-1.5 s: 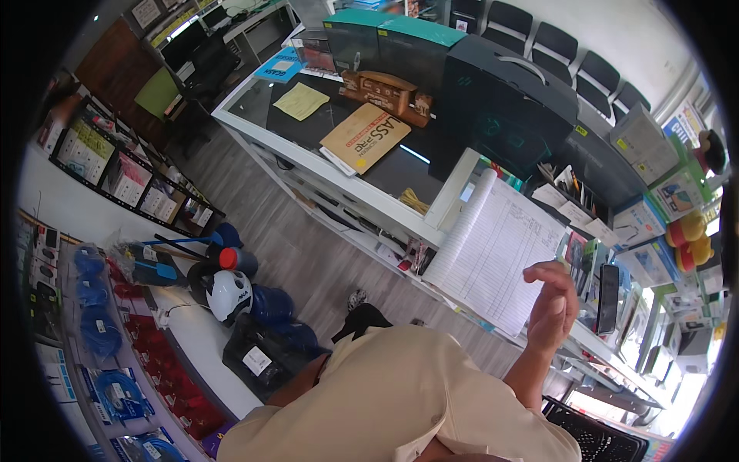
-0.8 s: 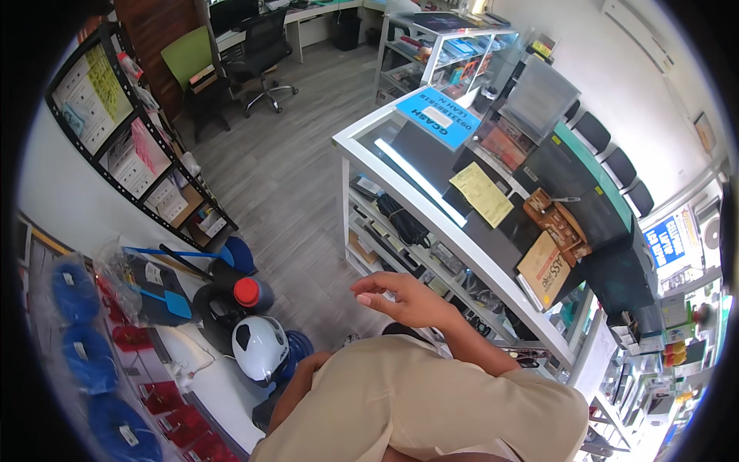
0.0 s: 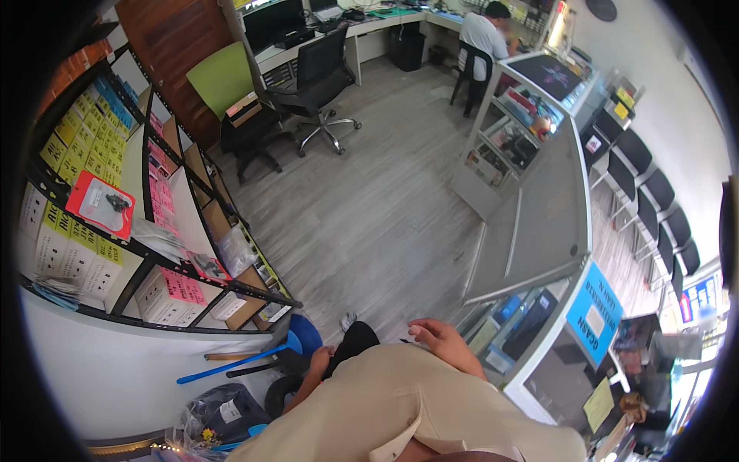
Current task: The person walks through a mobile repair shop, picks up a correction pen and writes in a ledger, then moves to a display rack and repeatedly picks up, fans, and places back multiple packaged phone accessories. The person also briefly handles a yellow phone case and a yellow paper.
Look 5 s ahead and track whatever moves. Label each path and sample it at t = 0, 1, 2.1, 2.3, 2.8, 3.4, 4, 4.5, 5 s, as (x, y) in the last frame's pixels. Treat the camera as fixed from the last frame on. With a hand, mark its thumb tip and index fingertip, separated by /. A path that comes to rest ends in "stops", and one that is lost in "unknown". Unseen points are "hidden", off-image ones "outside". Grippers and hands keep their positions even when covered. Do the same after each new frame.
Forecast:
white and blue correction tape: hidden hidden hidden (485, 84) (460, 148) (435, 230) (397, 417) outside outside
left hand: (330, 349)/(335, 349) (438, 93)/(441, 98) (515, 96)/(517, 96) (489, 87)/(487, 88) (459, 150)/(461, 151) (445, 236)/(441, 239) (409, 401)/(410, 406) (470, 446)/(461, 441) outside
right hand: (417, 329)/(414, 327) (460, 111)/(461, 115) (494, 115)/(494, 123) (492, 126)/(493, 135) (488, 161)/(492, 173) (432, 224)/(435, 237) (398, 427)/(397, 417) outside unknown

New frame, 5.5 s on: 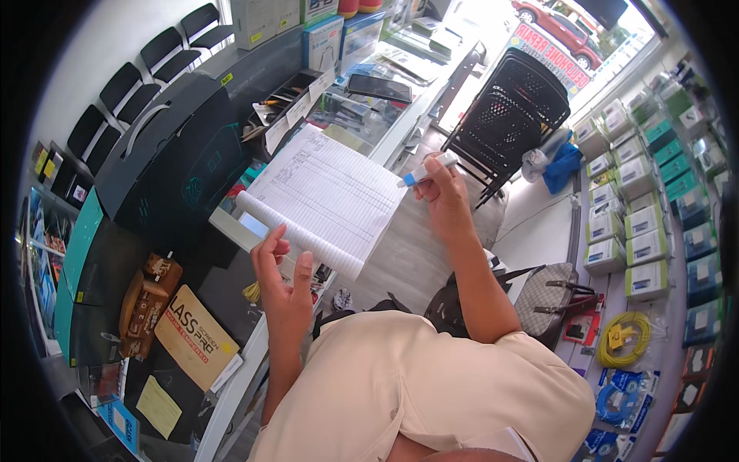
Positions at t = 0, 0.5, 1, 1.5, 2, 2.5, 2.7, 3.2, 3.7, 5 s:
white and blue correction tape: (427, 170) (349, 110) (338, 111) (329, 118) (327, 118) (330, 118) (331, 116) (333, 114) (322, 123) (327, 127)
left hand: (308, 258)/(283, 234) (282, 231)/(244, 206) (319, 167)/(300, 139) (327, 170)/(293, 144) stops
right hand: (432, 161)/(424, 164) (344, 102)/(346, 117) (329, 116)/(331, 122) (319, 125)/(318, 126) (315, 126)/(314, 125) (315, 129)/(316, 121) (315, 127)/(316, 119) (320, 118)/(319, 111) (313, 131)/(314, 131) (310, 140)/(311, 128)

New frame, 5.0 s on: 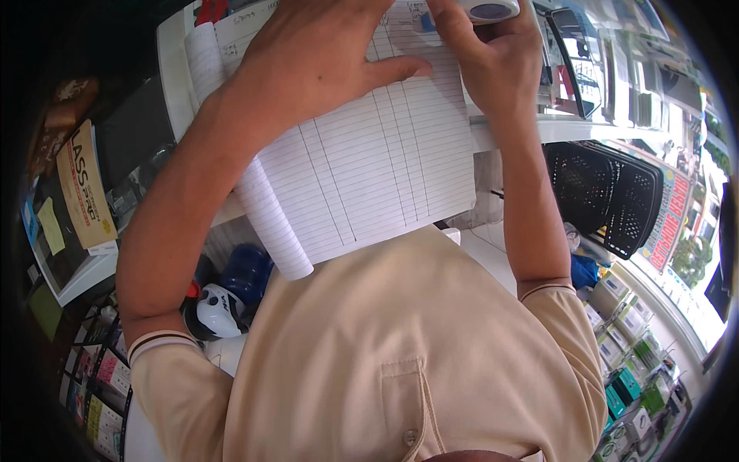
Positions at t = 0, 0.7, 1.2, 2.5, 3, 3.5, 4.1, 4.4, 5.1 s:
white and blue correction tape: (478, 12) (507, 2) (480, 1) (483, 2) (490, 3) (491, 5) (510, 5) (510, 3) (502, 44)
left hand: (412, 62)/outside (412, 54)/outside (414, 56)/outside (414, 58)/outside (416, 60)/outside (412, 58)/outside (411, 56)/outside (406, 58)/outside (246, 88)/(201, 44)
right hand: outside outside outside outside outside outside outside/(489, 2) outside (486, 55)/(512, 58)

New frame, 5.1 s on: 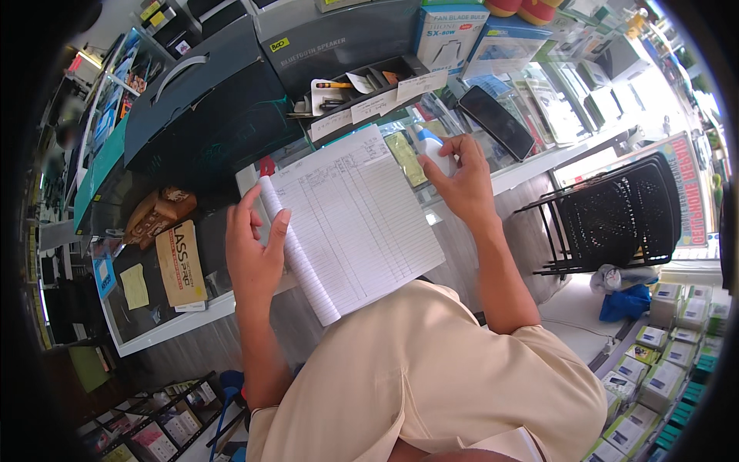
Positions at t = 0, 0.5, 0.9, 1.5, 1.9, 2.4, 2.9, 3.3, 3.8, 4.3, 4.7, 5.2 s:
white and blue correction tape: (435, 150) (430, 149) (429, 151) (469, 140) (251, 258) (185, 403) (167, 397) (126, 378) (102, 354) (78, 295) (68, 266) (70, 206)
yellow paper slip: (134, 286) (134, 286) (134, 286) (134, 286) (134, 286) (134, 286) (126, 269) (85, 304) (91, 299) (90, 268) (86, 239) (84, 205)
left hand: (295, 216)/(267, 192) (287, 226)/(250, 193) (278, 220)/(239, 201) (239, 311)/(228, 294) (241, 357)/(236, 347) (178, 403)/(180, 390) (160, 399)/(161, 390) (120, 380)/(123, 372) (96, 355)/(101, 350) (73, 294)/(77, 290) (64, 266)/(68, 262) (61, 207)/(67, 202)
right hand: (427, 163)/(447, 155) (419, 158)/(433, 144) (417, 160)/(435, 138) (454, 141)/(474, 115) (265, 301)/(248, 232) (182, 395)/(170, 377) (128, 281)/(127, 264) (78, 302)/(84, 296) (90, 304)/(93, 305) (87, 264)/(89, 266) (65, 233)/(70, 239) (69, 208)/(73, 209)

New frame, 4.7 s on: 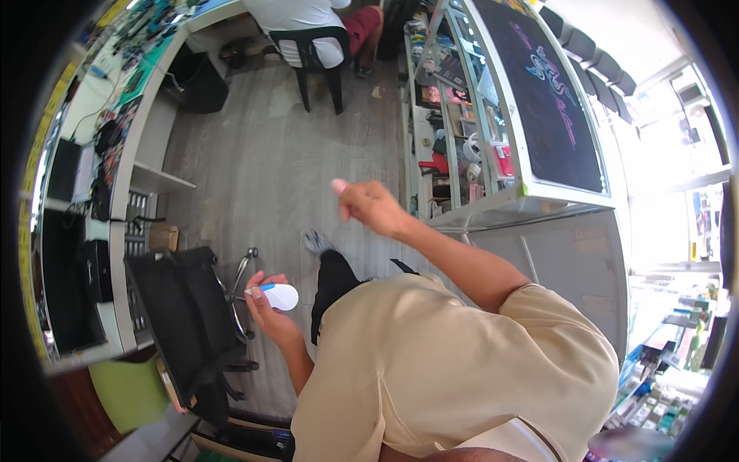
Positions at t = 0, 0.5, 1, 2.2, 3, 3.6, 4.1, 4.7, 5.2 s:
white and blue correction tape: (277, 296) (320, 78) (447, 62) (167, 65) (147, 108) (201, 178) (269, 354) (484, 441) outside
yellow paper slip: (462, 272) (459, 177) (450, 99) (239, 61) hidden hidden hidden hidden hidden
left hand: (253, 288)/(262, 273) (297, 75)/(312, 79) (316, 49)/(324, 61) (179, 71)/(186, 76) (158, 119)/(164, 127) (219, 203)/(212, 201) (335, 315)/(330, 312) (472, 378)/(467, 377) (534, 455)/(529, 451)
right hand: (336, 191)/(338, 216) (326, 104)/(329, 116) (454, 85)/(444, 93) (232, 56)/(232, 60) (200, 142)/(205, 147) (211, 190)/(226, 200) (288, 357)/(297, 341) (482, 421)/(476, 414) outside

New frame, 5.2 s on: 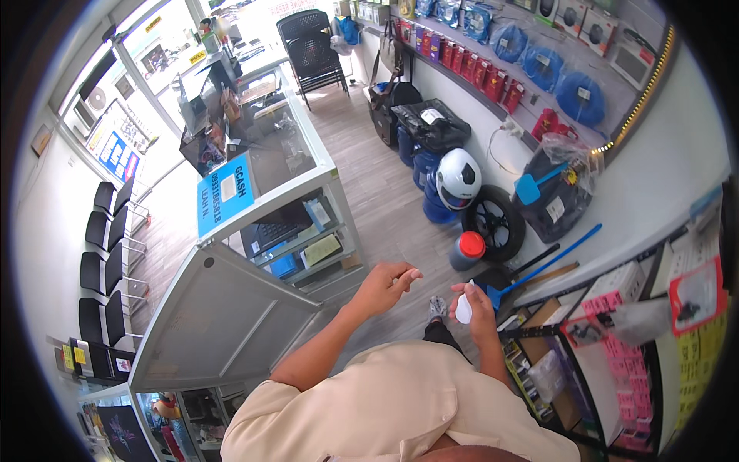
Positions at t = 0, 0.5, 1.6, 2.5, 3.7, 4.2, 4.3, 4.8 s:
white and blue correction tape: (464, 306) (424, 100) (287, 35) (260, 46) hidden hidden hidden hidden
stack of green and white screen protector packs: hidden hidden (238, 76) (238, 76) (303, 48) (348, 47) stops
left hand: (414, 275)/(416, 279) (408, 181)/(408, 180) (303, 52)/(304, 57) (261, 34)/(257, 40) (294, 17)/(298, 21) (325, 21)/(329, 23) stops
right hand: (468, 282)/(452, 291) (419, 106)/(413, 119) (290, 46)/(290, 52) (267, 37)/(266, 43) (300, 17)/(299, 22) (336, 21)/(337, 24) stops

